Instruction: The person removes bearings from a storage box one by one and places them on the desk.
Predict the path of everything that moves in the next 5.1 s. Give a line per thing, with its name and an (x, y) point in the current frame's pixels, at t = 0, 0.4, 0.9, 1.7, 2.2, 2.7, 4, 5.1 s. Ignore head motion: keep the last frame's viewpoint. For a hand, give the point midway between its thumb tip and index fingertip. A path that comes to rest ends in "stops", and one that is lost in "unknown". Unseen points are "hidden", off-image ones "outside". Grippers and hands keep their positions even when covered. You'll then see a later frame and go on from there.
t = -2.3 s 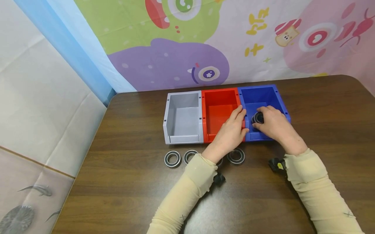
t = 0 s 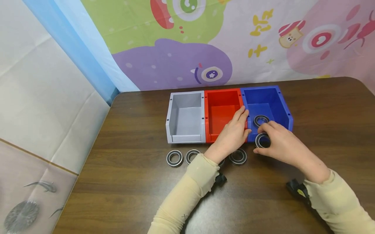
black and silver ball bearing: (264, 141) (261, 150) (258, 156) stops
right hand: (251, 141) (249, 150) (247, 158) (245, 158) (245, 158) (245, 158) (247, 143) (253, 120)

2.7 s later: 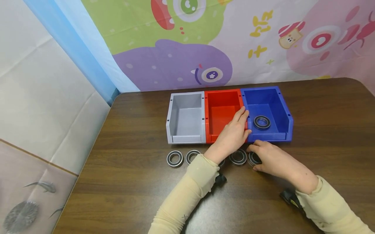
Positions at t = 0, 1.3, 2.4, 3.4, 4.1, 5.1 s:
right hand: (246, 159) (247, 143) (253, 121) (249, 121) (251, 121) (253, 119)

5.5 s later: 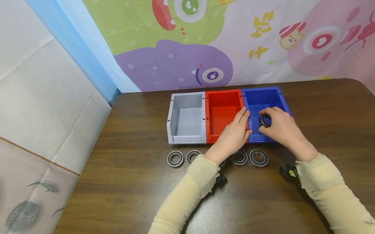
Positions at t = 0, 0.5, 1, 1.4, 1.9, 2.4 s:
black and silver ball bearing: (266, 120) (269, 125) (271, 131) (273, 137) (278, 148) (280, 156)
right hand: (255, 120) (257, 124) (259, 129) (262, 137) (265, 149) (266, 158)

